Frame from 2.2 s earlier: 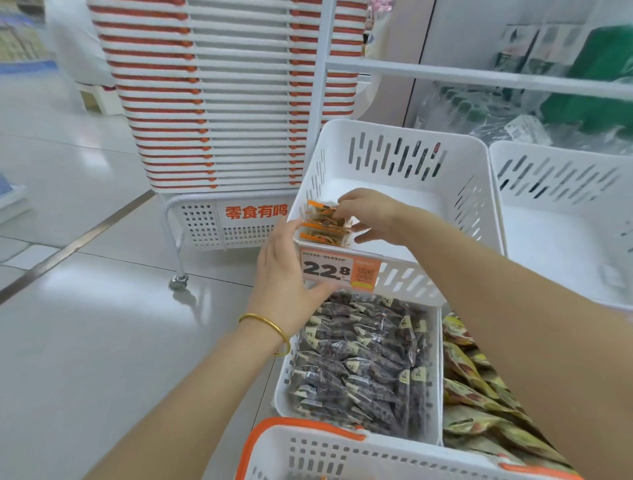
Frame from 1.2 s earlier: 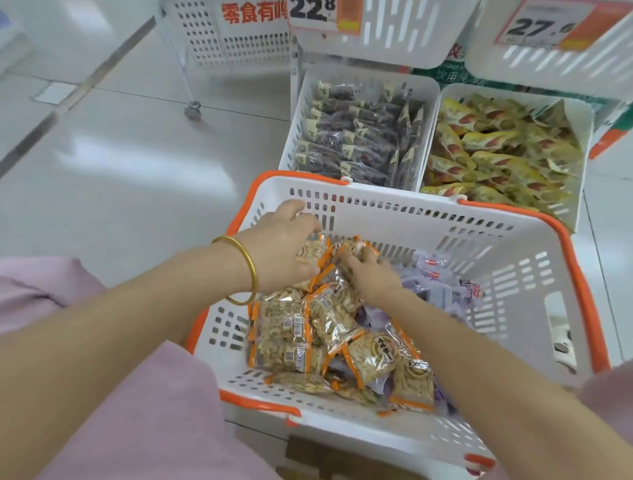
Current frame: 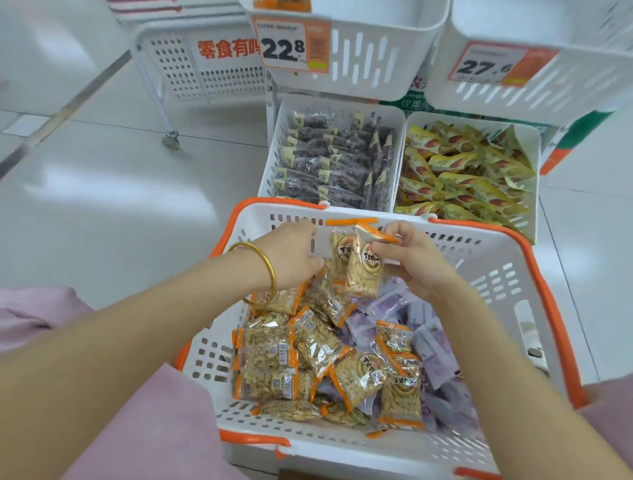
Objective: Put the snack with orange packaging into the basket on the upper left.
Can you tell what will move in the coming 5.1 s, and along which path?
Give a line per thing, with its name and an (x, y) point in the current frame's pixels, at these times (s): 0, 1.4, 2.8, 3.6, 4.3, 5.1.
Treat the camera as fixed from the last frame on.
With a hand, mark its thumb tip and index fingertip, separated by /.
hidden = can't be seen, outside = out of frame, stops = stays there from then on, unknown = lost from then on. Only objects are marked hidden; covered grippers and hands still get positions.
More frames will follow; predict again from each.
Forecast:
orange snack packets: (363, 260) outside outside outside hidden hidden
orange snack packet: hidden hidden hidden hidden (325, 283) (335, 298)
orange snack packet: hidden hidden hidden hidden (257, 332) (282, 347)
left hand: (328, 252)/(319, 225) (299, 62)/(271, 18) (321, 107)/(315, 87) (324, 107)/(319, 87) (308, 217)/(302, 198) (292, 366)/(285, 315)
right hand: (370, 249)/(387, 240) outside outside outside (353, 247)/(334, 248) (349, 300)/(342, 287)

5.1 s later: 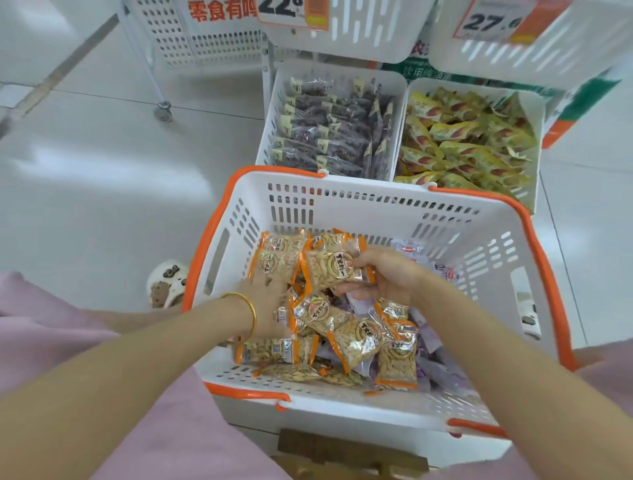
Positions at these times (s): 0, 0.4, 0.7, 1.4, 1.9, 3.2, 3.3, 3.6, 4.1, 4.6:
orange snack packet: (334, 265) (351, 269) (358, 268) (353, 257) (355, 226) outside stops
orange snack packet: (282, 312) (284, 306) (295, 278) (321, 223) (345, 189) outside outside outside hidden hidden
orange snack packets: hidden hidden hidden hidden hidden hidden hidden (318, 296) (311, 304) (285, 256)
left hand: (292, 332)/(284, 283) (283, 306)/(285, 294) (290, 255)/(295, 261) (312, 226)/(314, 210) (339, 165)/(337, 181) (283, 15)/outside (280, 26)/outside (303, 168)/(305, 141) (293, 253)/(293, 235) (290, 247)/(272, 241)
right hand: (348, 267)/(341, 255) (363, 255)/(364, 257) (364, 256)/(373, 259) (360, 241)/(360, 241) (357, 203)/(354, 199) outside outside (356, 129)/(340, 135) (313, 323)/(330, 290) (321, 256)/(329, 238)

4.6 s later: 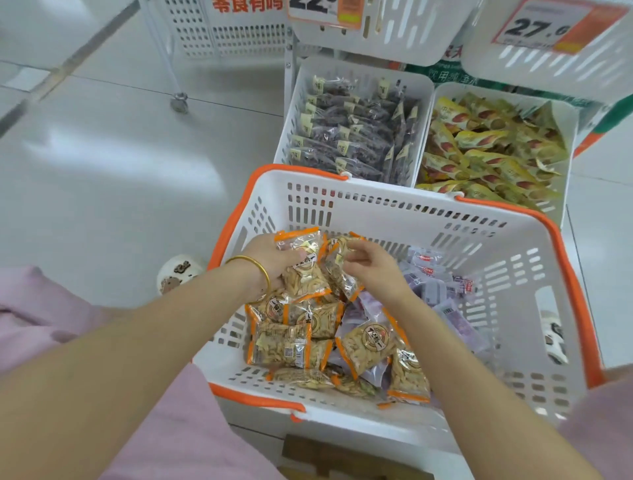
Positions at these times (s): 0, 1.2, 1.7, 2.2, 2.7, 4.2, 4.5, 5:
orange snack packets: (305, 263) (370, 190) outside outside outside stops
orange snack packet: (409, 374) (409, 374) (409, 374) (409, 374) (409, 374) (435, 297) (435, 277) (444, 271)
orange snack packet: hidden hidden hidden hidden hidden (401, 264) (439, 270) (424, 260)
left hand: (308, 252)/(289, 244) (380, 219)/(357, 186) outside (339, 5)/outside (364, 144)/(372, 114) (369, 237)/(372, 222) (430, 263)/(424, 267) (411, 248)/(424, 249)
right hand: (339, 262)/(346, 244) (372, 177)/(391, 166) outside outside (482, 36)/outside (438, 281)/(429, 250) (439, 265)/(441, 243) (453, 260)/(442, 231)

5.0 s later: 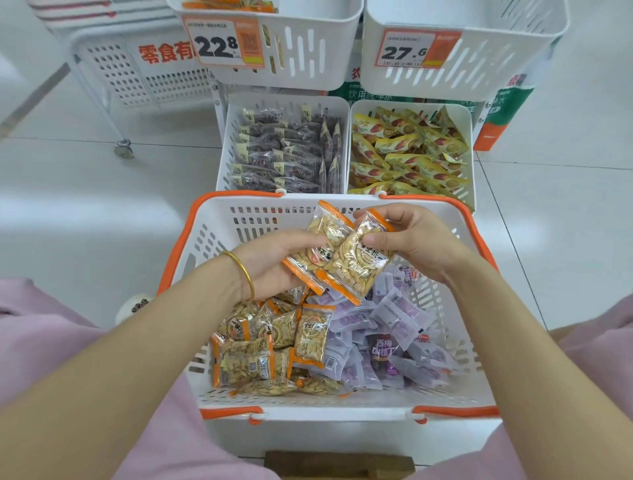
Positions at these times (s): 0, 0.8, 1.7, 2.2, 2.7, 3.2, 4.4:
orange snack packet: (357, 257) (344, 266) (320, 191) outside outside outside outside
orange snack packet: (318, 246) (307, 243) (311, 189) outside outside outside outside
left hand: (330, 243)/(342, 242) (322, 225)/(311, 201) (327, 207)/(319, 186) (255, 16)/outside (245, 69)/(224, 13) (233, 56)/(215, 1) (265, 281)/(266, 250)
right hand: (364, 247)/(356, 225) (340, 247)/(342, 240) (325, 171)/(334, 151) outside (274, 6)/outside (301, 3)/outside (279, 328)/(278, 322)

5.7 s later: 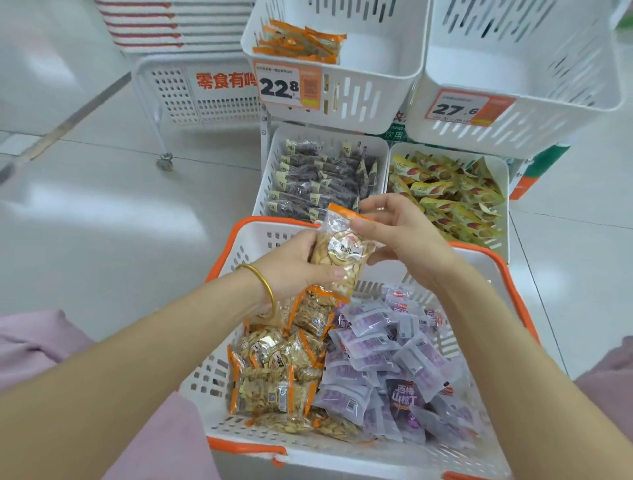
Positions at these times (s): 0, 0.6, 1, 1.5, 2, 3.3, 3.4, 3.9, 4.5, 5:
orange snack packets: (341, 252) (377, 2) (345, 72) (320, 60) (320, 60) (320, 60) (320, 60) (320, 60) hidden hidden
orange snack packets: hidden (274, 300) (274, 300) (274, 300) (277, 301) (353, 228) (348, 221) (369, 112) (355, 77) (354, 64)
left hand: (347, 271)/(337, 243) (321, 85)/(305, 36) (316, 106)/(320, 67) (299, 140)/(305, 110) (259, 295)/(259, 274) (358, 209)/(355, 219) (378, 231)/(345, 209) (375, 112)/(357, 69) (311, 105)/(320, 70) (289, 211)/(303, 187)
right hand: (349, 223)/(355, 210) (383, 4)/outside (358, 78)/(362, 86) (372, 35)/(372, 64) (284, 310)/(305, 286) (373, 230)/(371, 241) (365, 229)/(372, 236) (379, 104)/(376, 76) (370, 75)/(362, 76) (352, 201)/(332, 195)

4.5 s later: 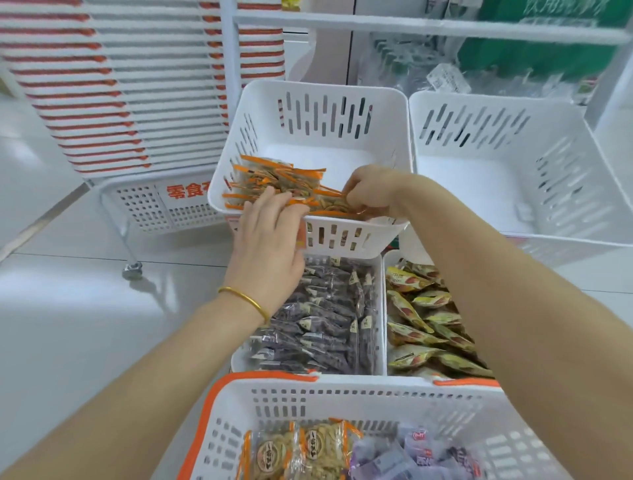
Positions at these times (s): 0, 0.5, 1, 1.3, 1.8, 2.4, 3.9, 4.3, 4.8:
orange snack packets: hidden outside outside outside outside outside (366, 141) (340, 185) (340, 214)
left hand: (293, 251)/(300, 213) (276, 427)/(292, 382) outside/(246, 469) outside/(247, 468) outside/(257, 475) outside (322, 229)/(311, 179) (311, 246)/(306, 198) (261, 453)/(264, 383)
right hand: (356, 205)/(346, 202) (358, 383)/(331, 370) (326, 446)/(343, 440) (324, 462)/(342, 478) outside outside (369, 142)/(370, 128) (356, 183)/(336, 188) (344, 369)/(313, 352)

